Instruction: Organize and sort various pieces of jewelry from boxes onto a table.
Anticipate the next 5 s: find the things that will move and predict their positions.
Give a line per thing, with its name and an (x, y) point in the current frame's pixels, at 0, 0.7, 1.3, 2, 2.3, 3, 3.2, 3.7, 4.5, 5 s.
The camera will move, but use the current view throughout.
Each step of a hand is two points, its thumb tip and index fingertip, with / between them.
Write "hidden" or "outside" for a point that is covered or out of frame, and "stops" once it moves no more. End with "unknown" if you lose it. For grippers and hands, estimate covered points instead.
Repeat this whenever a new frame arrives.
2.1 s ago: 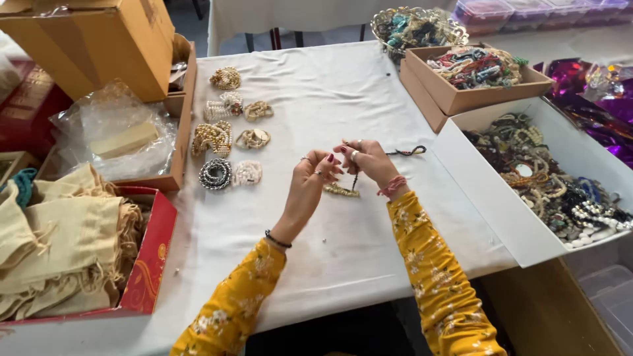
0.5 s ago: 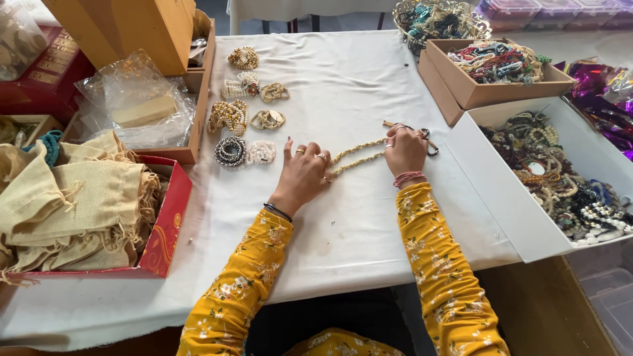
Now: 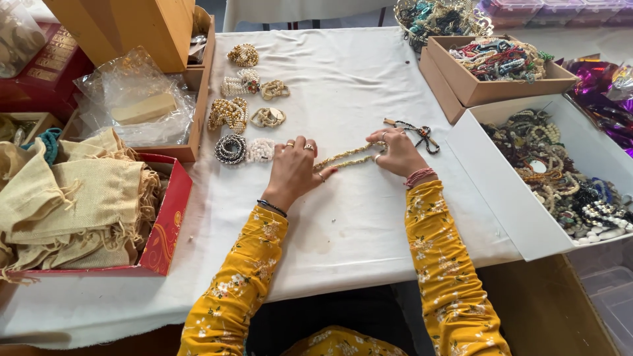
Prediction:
small gold bead necklace: (348, 157) (345, 156) (342, 153) (341, 155) (341, 157) (338, 159) (338, 155) (336, 158) (304, 140) (297, 137)
left hand: (333, 167)/(310, 157) (327, 166)/(311, 157) (329, 168)/(316, 156) (327, 164)/(318, 160) (324, 162)/(318, 159) (329, 168)/(324, 164) (329, 170)/(328, 165) (322, 163)/(326, 143) (340, 166)/(314, 133) (338, 167)/(308, 139)
right hand: (379, 152)/(368, 140) (368, 155)/(362, 147) (350, 155)/(354, 146) (351, 161)/(358, 154) (347, 162)/(343, 148) (352, 164)/(345, 154) (344, 165)/(344, 154) (349, 158)/(345, 151) (359, 153)/(361, 150) (357, 152)/(360, 149)

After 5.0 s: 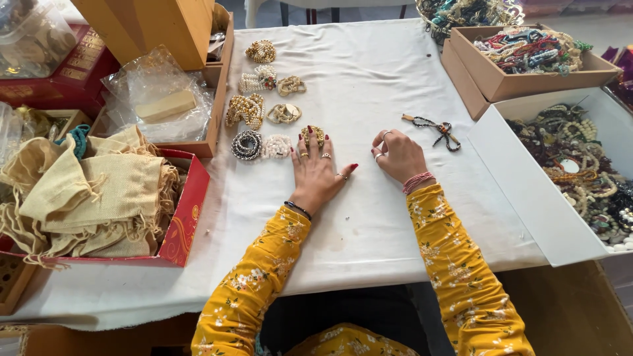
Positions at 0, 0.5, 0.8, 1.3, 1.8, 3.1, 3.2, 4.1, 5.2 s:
small gold bead necklace: (313, 135) (323, 129) (338, 107) (309, 66) (295, 66) stops
black and orange bead necklace: (438, 130) (438, 130) (438, 130) (438, 130) (438, 130) (390, 138) (388, 137) (392, 141) (378, 142)
left hand: (354, 166)/(324, 138) (357, 160)/(339, 127) (354, 145)/(352, 117) (350, 77)/(318, 60) (350, 108)/(328, 78) (345, 154)/(348, 127) (354, 158)/(366, 132) (352, 158)/(363, 129) (337, 148)/(341, 144)
right hand: (374, 151)/(377, 148) (358, 154)/(360, 150) (366, 150)/(363, 137) (367, 156)/(365, 142) (376, 151)/(382, 134) (401, 142)/(396, 130) (399, 140)/(393, 132) (363, 160)/(355, 147) (416, 137)/(407, 133)

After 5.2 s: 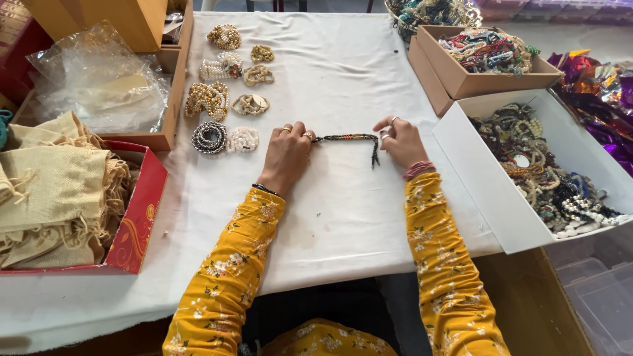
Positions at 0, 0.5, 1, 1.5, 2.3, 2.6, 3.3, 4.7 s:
black and orange bead necklace: (348, 137) (347, 138) (346, 136) (345, 141) (347, 144) (344, 144) (326, 128) (286, 136)
left hand: (306, 142)/(310, 138) (305, 143)/(312, 138) (309, 145)/(311, 138) (313, 147)/(315, 139) (324, 154)/(335, 141) (330, 157)/(341, 142) (351, 165)/(338, 128) (337, 159)/(300, 127)
right hand: (385, 134)/(376, 130) (361, 149)/(375, 146) (361, 142)/(369, 134) (361, 158)/(353, 147) (356, 154)/(361, 141) (348, 145)/(355, 138) (367, 138)/(372, 138) (365, 143)/(368, 144)

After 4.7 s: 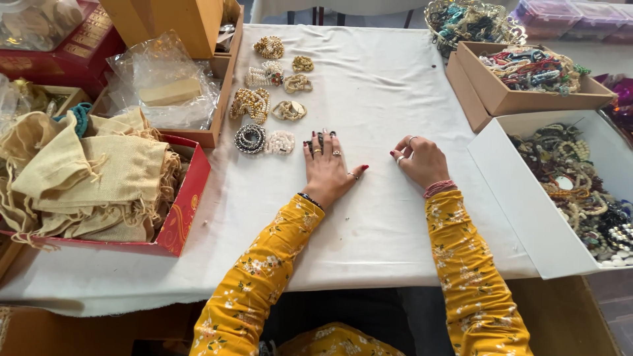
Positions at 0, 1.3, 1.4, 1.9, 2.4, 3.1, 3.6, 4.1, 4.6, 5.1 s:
black and orange bead necklace: (318, 141) (306, 151) stops
dark bead necklace with yellow tassel: hidden (561, 142) (573, 126) (394, 150) (386, 153) (381, 155) (374, 152) (374, 152) (373, 156) (370, 160)
left hand: (367, 166)/(332, 134) (360, 167)/(333, 133) (361, 168)/(335, 131) (395, 179)/(375, 125) (355, 164)/(345, 161) (357, 169)/(350, 155) (362, 170)/(353, 156) (363, 171)/(354, 157) (358, 169)/(354, 160) (353, 176)/(360, 163)
right hand: (395, 153)/(398, 153) (587, 122)/(583, 119) (623, 104)/(616, 98) (423, 97)/(409, 90) (421, 140)/(424, 140) (402, 146)/(405, 143) (385, 155)/(394, 151) (386, 164)/(378, 150) (379, 163)/(375, 152) (385, 162)/(377, 150)

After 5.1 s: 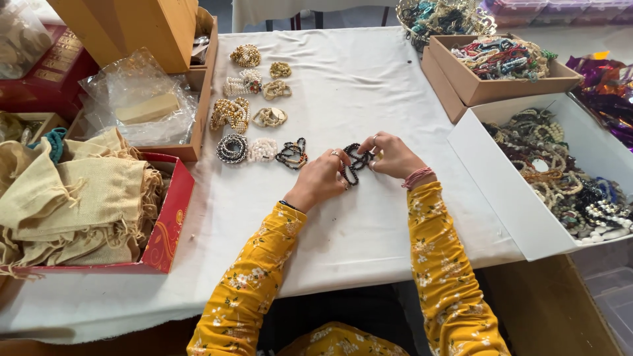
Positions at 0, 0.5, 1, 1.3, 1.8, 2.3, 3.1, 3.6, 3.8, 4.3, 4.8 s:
dark bead necklace with yellow tassel: (353, 160) (351, 157) (350, 157) (347, 153) (352, 161) (353, 161) (345, 161) (351, 157) (353, 157) (355, 161) (316, 111)
left hand: (338, 178)/(344, 164) (348, 175)/(345, 168) (349, 172)/(347, 141) (350, 173)/(346, 152) (354, 172)/(345, 157) (353, 174)/(346, 162) (345, 157)/(344, 152) (349, 168)/(349, 154) (359, 172)/(350, 147) (376, 191)/(360, 148) (347, 120)/(307, 96)
right hand: (368, 161)/(360, 150) (369, 161)/(362, 154) (362, 160)/(355, 151) (356, 157)/(353, 138) (357, 158)/(357, 153) (361, 159)/(357, 154) (359, 162)/(357, 159) (363, 160)/(362, 151) (362, 155)/(359, 141) (371, 146)/(368, 141) (378, 142)/(378, 141)

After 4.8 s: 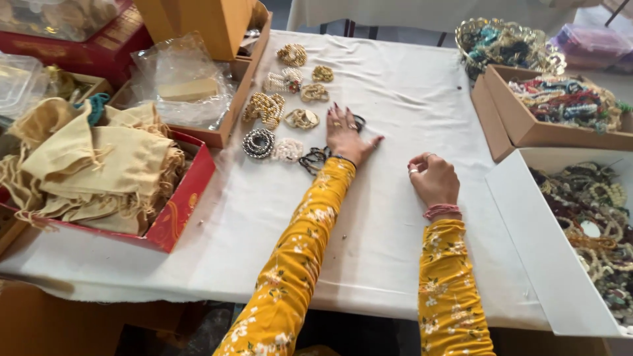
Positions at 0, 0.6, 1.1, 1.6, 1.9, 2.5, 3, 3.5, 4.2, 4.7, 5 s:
dark bead necklace with yellow tassel: (354, 123) (325, 124) (336, 116) (339, 121) stops
chunky gray-brown bead necklace: hidden hidden hidden hidden hidden hidden hidden hidden (588, 178) (593, 168) outside
left hand: (384, 137)/(348, 106) (383, 142)/(349, 109) (375, 150)/(334, 122) (374, 153)/(345, 126) (374, 154)/(350, 130) (379, 160)/(350, 125) (380, 152)/(348, 125) (377, 180)/(375, 159) (372, 178)/(373, 152) stops
right hand: (413, 165)/(412, 164) (412, 166)/(414, 165) (411, 165)/(412, 165) (411, 166)/(412, 165) (411, 167)/(412, 166) (410, 168)/(411, 167) (409, 168)/(410, 167) (482, 136)/(483, 134) (605, 191)/(608, 176) (609, 156)/(608, 150) outside

